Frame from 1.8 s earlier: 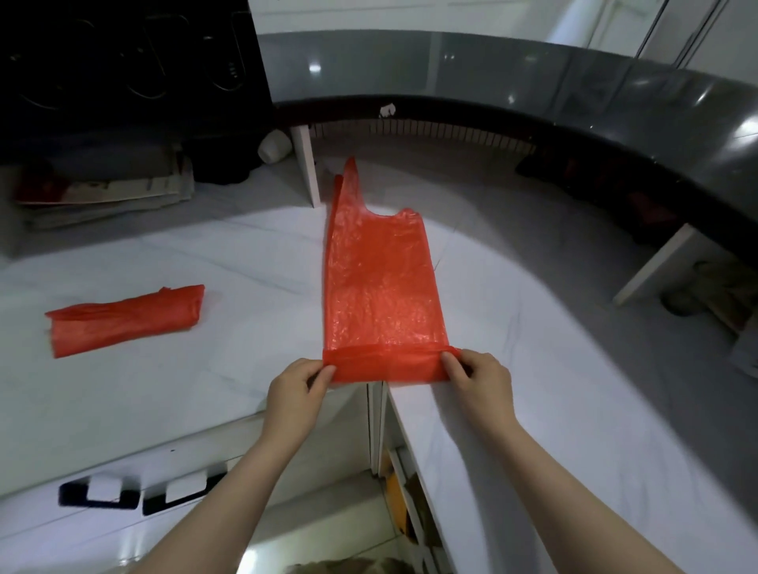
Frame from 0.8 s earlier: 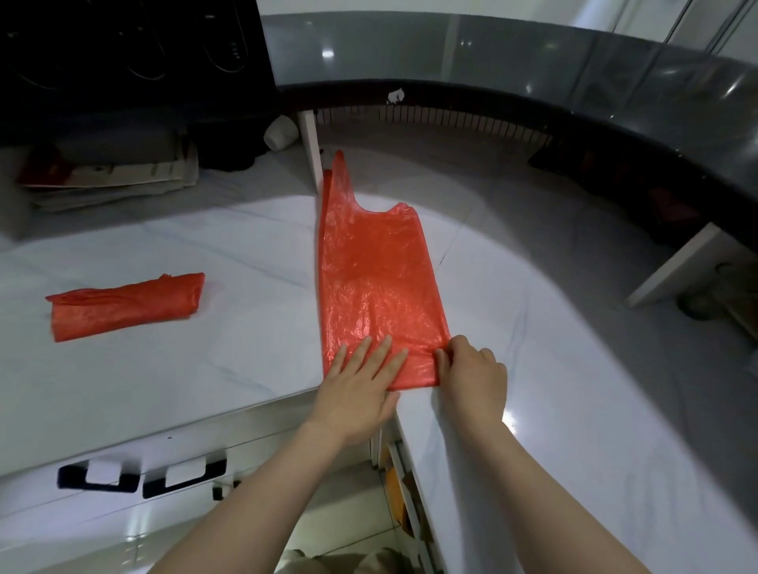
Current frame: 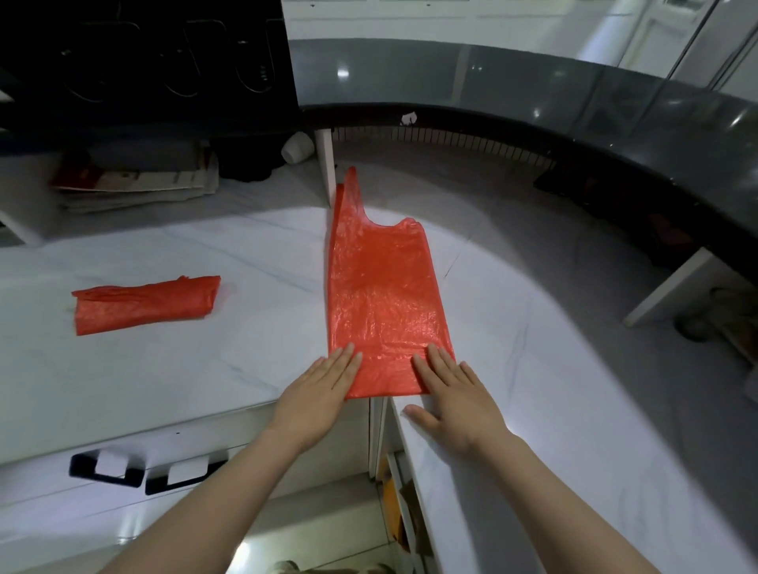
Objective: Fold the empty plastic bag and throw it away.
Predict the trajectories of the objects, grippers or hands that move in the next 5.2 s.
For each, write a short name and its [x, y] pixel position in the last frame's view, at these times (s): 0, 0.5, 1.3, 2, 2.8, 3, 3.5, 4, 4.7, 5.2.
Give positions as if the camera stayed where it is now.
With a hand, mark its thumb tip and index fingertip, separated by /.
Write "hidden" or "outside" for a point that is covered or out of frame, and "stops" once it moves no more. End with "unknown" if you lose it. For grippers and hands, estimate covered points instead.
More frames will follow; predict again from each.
red plastic bag with handles: [385, 305] [383, 302] [383, 295] [379, 300] [377, 305] [369, 312] [375, 303] [377, 305] [375, 307] [373, 323]
left hand: [344, 393]/[357, 346] [334, 380]/[353, 357] [328, 361]/[324, 368] [381, 383]/[380, 338] [343, 414]/[351, 360] [326, 394]/[342, 366] [324, 353]/[320, 342] [326, 355]/[315, 329] [358, 383]/[352, 335] [330, 401]/[348, 371]
right hand: [403, 401]/[419, 345] [431, 389]/[430, 353] [447, 341]/[440, 345] [428, 349]/[429, 346] [403, 383]/[403, 340] [397, 403]/[402, 355] [435, 361]/[434, 371] [435, 352]/[438, 367] [392, 381]/[392, 336] [401, 380]/[398, 353]

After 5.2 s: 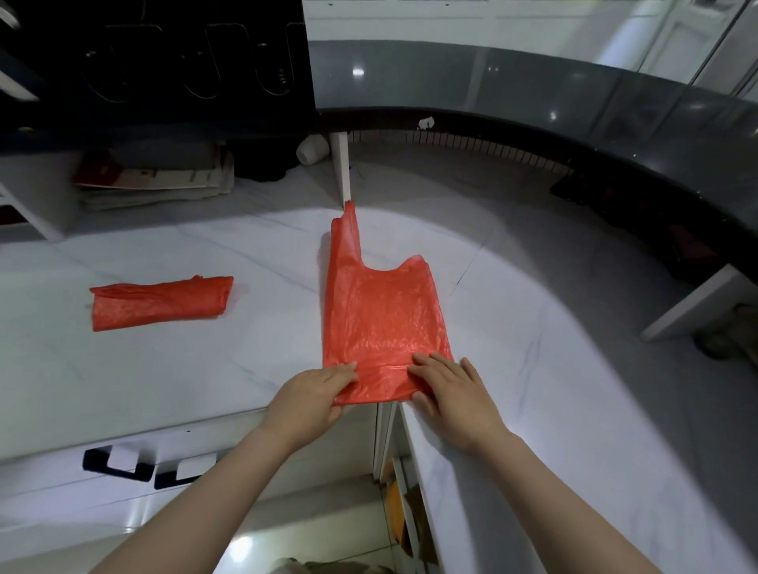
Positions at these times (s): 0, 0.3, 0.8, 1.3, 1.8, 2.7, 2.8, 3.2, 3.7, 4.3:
red plastic bag with handles: [384, 329] [384, 323] [385, 324] [389, 322] [392, 339] [384, 339] [385, 340] [389, 340] [385, 350] [388, 355]
left hand: [339, 407]/[357, 377] [330, 386]/[345, 371] [323, 366]/[315, 343] [374, 394]/[377, 346] [350, 423]/[365, 374] [337, 359]/[320, 335] [335, 366]/[320, 325] [366, 396]/[369, 347] [338, 372]/[348, 363] [333, 366]/[355, 330]
right hand: [410, 388]/[408, 360] [433, 380]/[432, 379] [437, 357]/[447, 369] [406, 384]/[407, 342] [423, 397]/[419, 362] [443, 364]/[449, 373] [443, 367]/[453, 356] [410, 388]/[409, 353] [447, 378]/[447, 381] [431, 371]/[435, 341]

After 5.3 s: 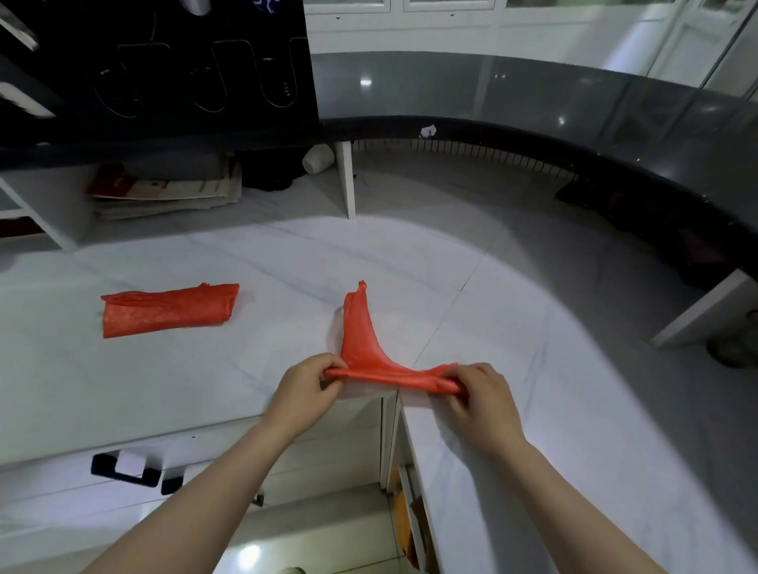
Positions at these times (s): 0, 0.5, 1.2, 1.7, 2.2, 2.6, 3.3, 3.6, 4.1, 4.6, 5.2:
red plastic bag with handles: [386, 372] [392, 368] [402, 366] [400, 362] [389, 386] [292, 365] [168, 293] [180, 312] [181, 313] [162, 349] hidden
folded red plastic bag: [169, 309] [169, 309] [169, 309] [169, 309] [169, 309] [169, 309] [169, 309] [173, 314] [178, 322] [130, 384] hidden
left hand: [344, 379]/[351, 373] [344, 379]/[373, 342] [359, 366]/[356, 352] [379, 375]/[378, 336] [351, 417]/[364, 378] [230, 395]/[248, 361] [128, 298]/[132, 269] [131, 313]/[150, 294] [149, 311]/[156, 295] [161, 318]/[152, 307] outside
right hand: [435, 391]/[433, 381] [435, 397]/[425, 356] [446, 361]/[454, 353] [431, 354]/[435, 329] [406, 390]/[415, 367] [334, 369]/[325, 357] [219, 293]/[216, 263] [217, 301]/[231, 281] [216, 304]/[223, 297] [196, 360]/[192, 364] unknown

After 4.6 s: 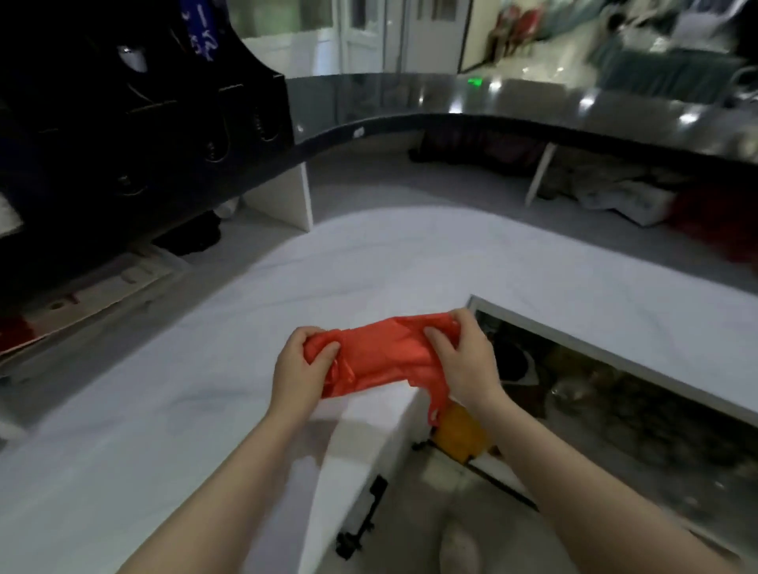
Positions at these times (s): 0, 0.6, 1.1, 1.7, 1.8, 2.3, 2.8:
red plastic bag with handles: [379, 352] outside hidden hidden hidden outside outside
folded red plastic bag: [409, 372] outside hidden hidden hidden hidden hidden
left hand: [334, 346]/[329, 338] outside outside unknown
right hand: [428, 325]/[435, 325] outside unknown

